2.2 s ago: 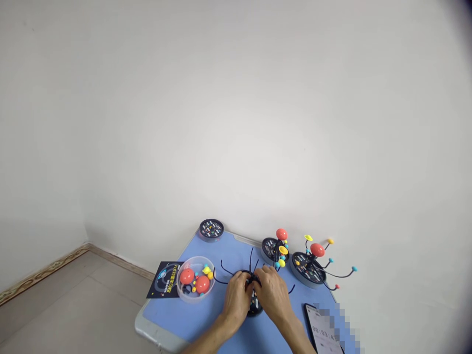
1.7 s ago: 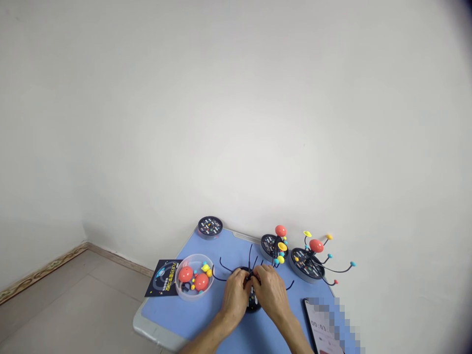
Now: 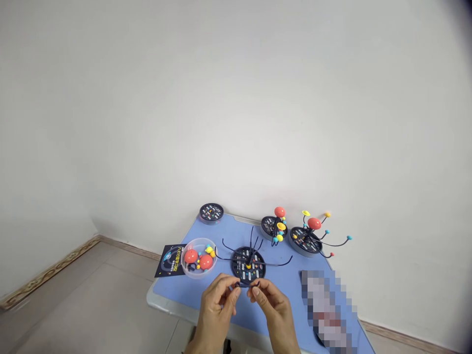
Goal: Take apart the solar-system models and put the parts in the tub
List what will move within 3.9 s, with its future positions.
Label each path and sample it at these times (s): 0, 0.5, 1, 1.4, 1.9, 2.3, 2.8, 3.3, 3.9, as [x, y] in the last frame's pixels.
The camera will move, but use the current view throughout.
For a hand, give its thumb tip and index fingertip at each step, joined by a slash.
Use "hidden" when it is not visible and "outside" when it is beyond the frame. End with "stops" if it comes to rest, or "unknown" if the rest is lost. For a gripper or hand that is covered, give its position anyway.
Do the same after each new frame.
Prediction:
short curved black rod: [251, 285] [252, 299] [245, 310] [250, 313] [217, 277] [203, 262] hidden hidden hidden
black rod connector: [242, 285] [238, 308] [230, 322] [218, 322] [189, 262] hidden hidden hidden hidden
left hand: [239, 286]/[243, 285] [237, 308]/[240, 312] [230, 320]/[232, 328] [216, 317]/[223, 331] [187, 264]/[193, 259] [187, 262]/[194, 255] [222, 267]/[227, 261] [247, 259]/[251, 257] [246, 259]/[251, 258]
right hand: [253, 288]/[250, 289] [252, 301]/[247, 306] [244, 307]/[237, 321] [260, 302]/[252, 313] [216, 275]/[215, 284] [205, 260]/[202, 265] [254, 254]/[249, 254] stops

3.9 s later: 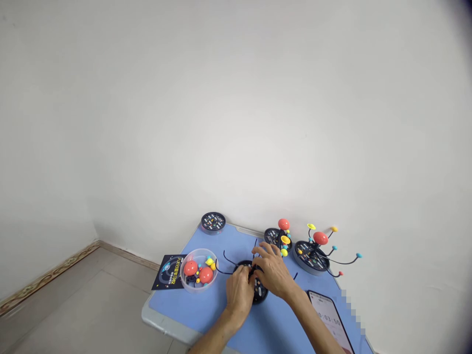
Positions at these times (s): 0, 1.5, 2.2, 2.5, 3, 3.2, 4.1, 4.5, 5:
curved black rod: hidden [245, 296] [262, 317] [263, 321] [259, 319] [287, 313] [201, 251] [202, 252] hidden
black rod connector: hidden hidden [243, 320] [244, 328] [242, 346] [226, 343] [186, 268] hidden hidden
left hand: [248, 274]/[253, 273] [245, 292]/[246, 296] [249, 323]/[250, 316] [247, 331]/[252, 329] [245, 342]/[248, 349] [231, 334]/[234, 350] [184, 271]/[193, 259] [185, 271]/[191, 266] [223, 289]/[229, 283]
right hand: [259, 268]/[251, 270] [256, 313]/[249, 296] [261, 321]/[250, 326] [260, 328]/[252, 324] [261, 327]/[253, 343] [283, 318]/[274, 335] [212, 247]/[207, 251] [201, 251]/[201, 251] [261, 250]/[258, 254]

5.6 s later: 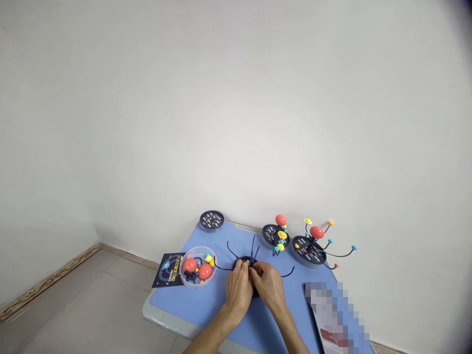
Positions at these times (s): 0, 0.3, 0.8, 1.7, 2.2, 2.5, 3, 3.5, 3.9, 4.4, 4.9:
curved black rod: [257, 252] [254, 251] [253, 254] [231, 294] [179, 257] [190, 256] [202, 252] hidden hidden hidden hidden
black rod connector: [251, 265] [251, 263] [252, 261] [240, 311] [218, 287] [207, 275] hidden hidden hidden hidden hidden
left hand: [244, 271]/[250, 267] [244, 270]/[252, 268] [247, 271]/[254, 267] [239, 298]/[234, 314] [183, 258]/[183, 268] [187, 260]/[190, 267] [193, 254]/[198, 255] [196, 251]/[198, 257] [215, 254]/[219, 262] [242, 276]/[248, 267] [245, 276]/[252, 273]
right hand: [254, 268]/[251, 271] [252, 265]/[251, 272] [254, 258]/[252, 263] [239, 312]/[233, 321] unknown

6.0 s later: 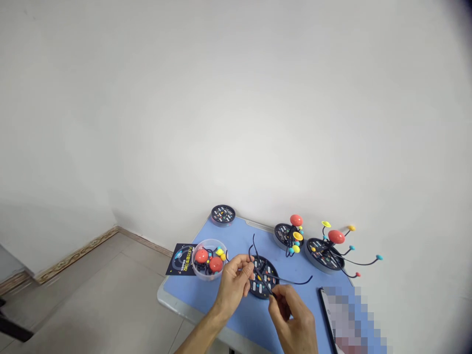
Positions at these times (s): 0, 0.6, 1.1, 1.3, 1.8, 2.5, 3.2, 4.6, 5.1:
curved black rod: [250, 258] [237, 269] [184, 234] [191, 241] [192, 256] [199, 242] [210, 245] hidden hidden
long curved black rod: [254, 243] [254, 243] [254, 243] [254, 243] [254, 243] [254, 243] [254, 243] [272, 246] [266, 245]
black rod connector: [268, 291] [254, 301] [243, 298] [226, 281] [231, 283] [212, 259] hidden hidden hidden
left hand: [254, 260]/[254, 264] [252, 275]/[245, 290] [191, 236]/[184, 246] [198, 244]/[192, 254] [198, 258]/[197, 266] [196, 246]/[199, 252] [206, 243]/[205, 249] [251, 272]/[257, 264] [254, 272]/[259, 269]
right hand: [271, 296]/[271, 301] [257, 310]/[247, 304] [247, 310]/[242, 304] [230, 286]/[228, 286] [231, 289]/[224, 290] [219, 265]/[210, 268] [240, 317]/[231, 313] [265, 267]/[261, 272] [265, 268]/[261, 273]

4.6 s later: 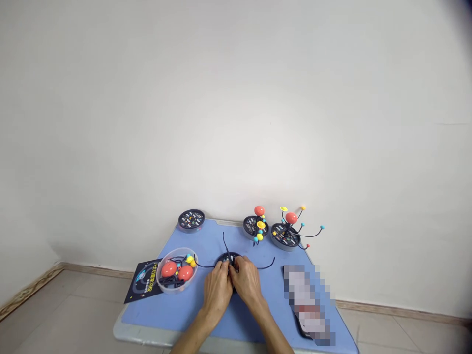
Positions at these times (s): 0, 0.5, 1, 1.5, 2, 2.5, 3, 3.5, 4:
long curved black rod: [225, 243] [223, 243] [219, 245] [219, 240] [220, 239] [219, 240] [219, 240] [215, 238] [222, 240]
black rod connector: [230, 259] [231, 261] [229, 259] [230, 255] [232, 255] [232, 255] [231, 254] [232, 247] [238, 251]
left hand: [223, 272]/[229, 263] [226, 271]/[231, 267] [226, 269]/[232, 270] [227, 270]/[231, 267] [228, 271]/[232, 266] [227, 271]/[233, 268] [229, 270]/[233, 271] stops
right hand: [235, 264]/[233, 269] [236, 264]/[233, 270] [235, 263]/[233, 268] [234, 257]/[232, 261] [234, 255]/[231, 260] [234, 256]/[231, 260] [233, 256]/[232, 261] [235, 250]/[232, 253] [240, 252]/[237, 255]

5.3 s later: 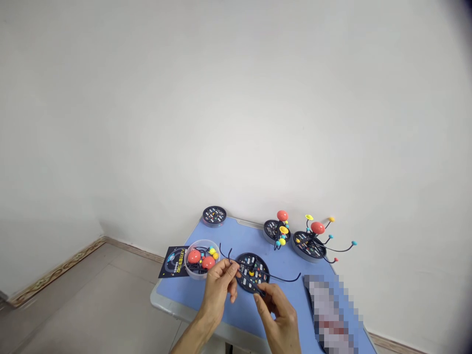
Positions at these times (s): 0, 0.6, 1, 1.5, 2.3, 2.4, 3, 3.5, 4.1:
long curved black rod: [231, 261] [228, 260] [192, 245] [201, 247] hidden hidden hidden hidden hidden
black rod connector: [255, 286] [253, 287] [255, 292] [230, 289] [203, 262] [202, 262] hidden hidden hidden
left hand: [239, 262]/[238, 271] [235, 260]/[234, 271] [198, 246]/[196, 258] [195, 251]/[197, 257] [186, 255]/[194, 255] [187, 257]/[195, 257] [209, 268]/[215, 270] [242, 276]/[248, 281] [240, 277]/[248, 281]
right hand: [256, 294]/[255, 289] [258, 296]/[256, 294] [255, 297]/[254, 293] [236, 294]/[235, 294] [212, 262]/[207, 267] [209, 263]/[205, 267] [240, 279]/[235, 286] [256, 270]/[252, 266] [255, 266]/[252, 272]

